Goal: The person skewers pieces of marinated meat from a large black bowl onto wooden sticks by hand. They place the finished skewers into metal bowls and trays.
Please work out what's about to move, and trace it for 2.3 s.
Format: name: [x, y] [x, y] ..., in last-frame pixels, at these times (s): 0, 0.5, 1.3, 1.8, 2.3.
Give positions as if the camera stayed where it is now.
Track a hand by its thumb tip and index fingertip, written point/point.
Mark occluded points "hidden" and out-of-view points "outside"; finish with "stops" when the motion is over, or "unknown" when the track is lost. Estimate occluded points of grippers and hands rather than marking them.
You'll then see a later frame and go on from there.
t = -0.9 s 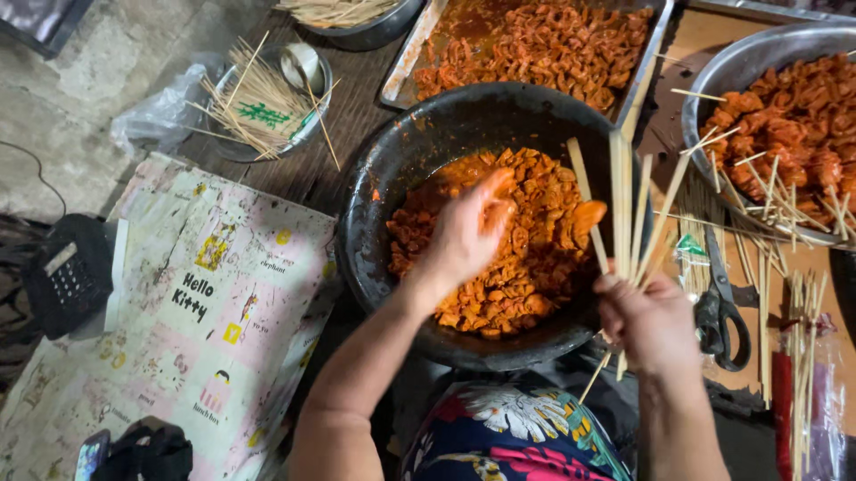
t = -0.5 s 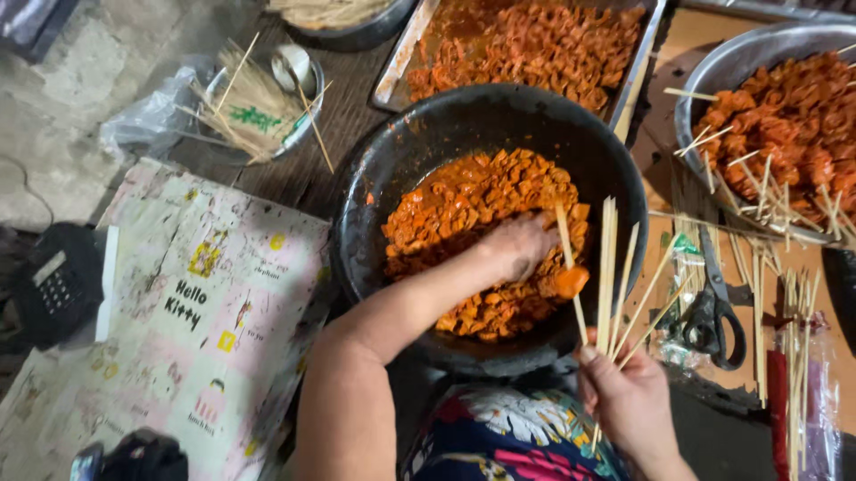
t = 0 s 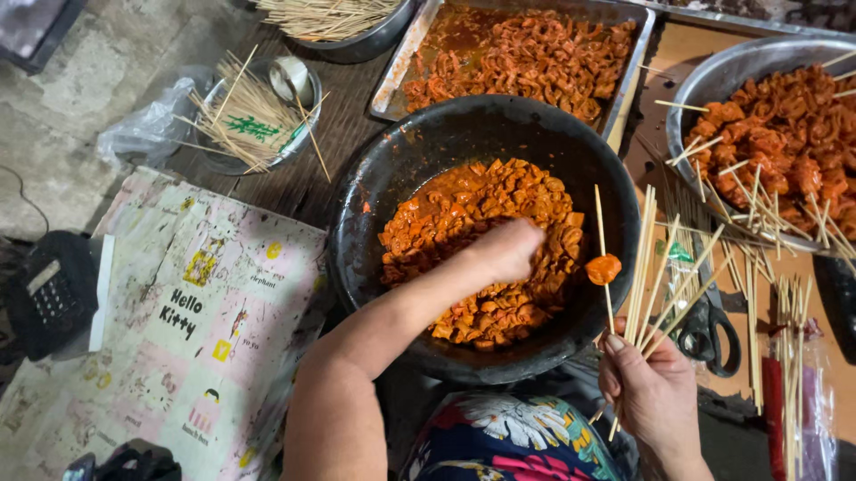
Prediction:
bunch of wooden skewers: [639, 297] [579, 284] [561, 279] [663, 265] [616, 267]
marinated meat piece: [603, 269] [537, 268] [517, 269] [622, 244] [572, 252]
marinated meat piece: hidden [485, 196] [509, 248] [615, 226] [566, 234]
left hand: [521, 252]/[536, 248] [482, 188]/[489, 176] [493, 260]/[496, 225] [553, 238]/[556, 237] [502, 208]/[510, 195]
right hand: [619, 338]/[613, 325] [568, 334]/[559, 325] [560, 333]/[551, 329] [647, 317]/[641, 312] [607, 318]/[598, 314]

